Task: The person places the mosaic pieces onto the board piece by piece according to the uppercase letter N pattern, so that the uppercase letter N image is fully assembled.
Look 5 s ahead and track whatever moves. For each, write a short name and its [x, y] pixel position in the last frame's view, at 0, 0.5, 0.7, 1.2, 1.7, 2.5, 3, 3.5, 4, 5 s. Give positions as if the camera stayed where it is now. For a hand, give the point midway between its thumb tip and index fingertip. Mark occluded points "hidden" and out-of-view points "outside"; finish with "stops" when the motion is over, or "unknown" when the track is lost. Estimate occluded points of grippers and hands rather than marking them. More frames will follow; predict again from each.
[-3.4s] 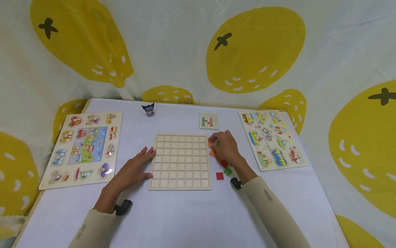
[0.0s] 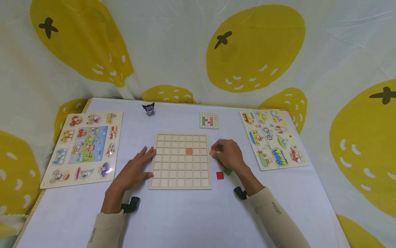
orange square tile: [213, 152] [213, 152] [213, 151] [213, 152] [207, 152] [192, 157] [189, 158] stops
right hand: [216, 153] [216, 153] [216, 152] [215, 152] [209, 151] [197, 156] [194, 156] [194, 157] [205, 154] [222, 158]

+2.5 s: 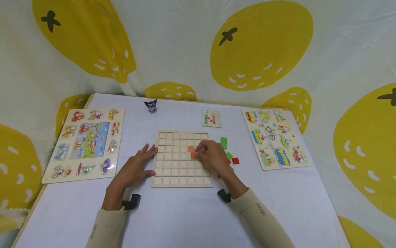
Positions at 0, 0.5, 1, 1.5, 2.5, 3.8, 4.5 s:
orange square tile: hidden hidden hidden hidden [221, 157] [204, 161] [191, 163]
right hand: [199, 154] [196, 155] [196, 155] [207, 153] [224, 157] [209, 160] [197, 162]

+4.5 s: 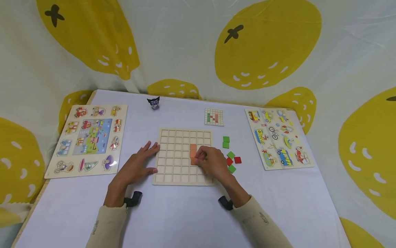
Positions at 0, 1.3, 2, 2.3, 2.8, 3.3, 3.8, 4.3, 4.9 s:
red square tile: hidden hidden [223, 173] [223, 173] [224, 173] [217, 172] [202, 170] [194, 169] [193, 170]
right hand: [199, 161] [209, 160] [225, 170] [227, 174] [227, 176] [223, 172] [207, 170] [199, 170] [197, 170]

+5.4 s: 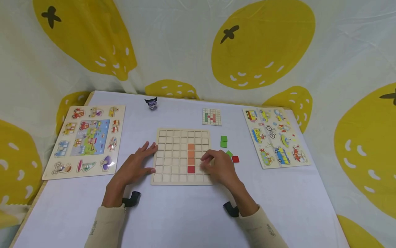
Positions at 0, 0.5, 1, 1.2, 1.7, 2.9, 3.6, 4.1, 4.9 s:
red square tile: [226, 160] [226, 160] [226, 160] [223, 160] [221, 162] [193, 161] [184, 161] stops
right hand: [205, 164] [224, 161] [230, 162] [227, 162] [225, 163] [197, 159] [188, 158] stops

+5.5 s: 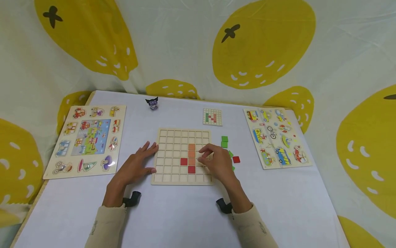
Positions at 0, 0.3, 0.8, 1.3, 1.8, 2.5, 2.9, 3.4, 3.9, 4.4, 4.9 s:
red square tile: [236, 159] [236, 159] [236, 159] [236, 160] [238, 161] [229, 159] [217, 157] [201, 156] [188, 156] [179, 154] [176, 154]
right hand: [202, 156] [214, 157] [234, 158] [240, 158] [241, 162] [235, 159] [223, 157] [206, 156] [193, 155] [184, 153] [181, 153]

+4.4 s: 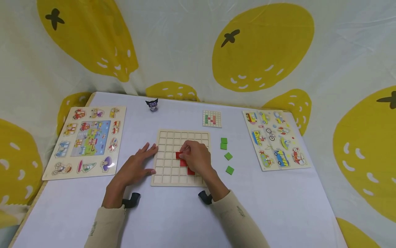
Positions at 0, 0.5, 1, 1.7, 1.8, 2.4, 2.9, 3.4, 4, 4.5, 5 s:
green square tile: [223, 141] [223, 141] [223, 141] [223, 141] [223, 140] [223, 140] [224, 140] [222, 140] [204, 143] [190, 145] [177, 146]
right hand: [184, 154] [181, 154] [181, 154] [202, 144] [207, 142] [226, 139] [228, 140] [227, 139] [209, 142] [195, 145] [183, 146]

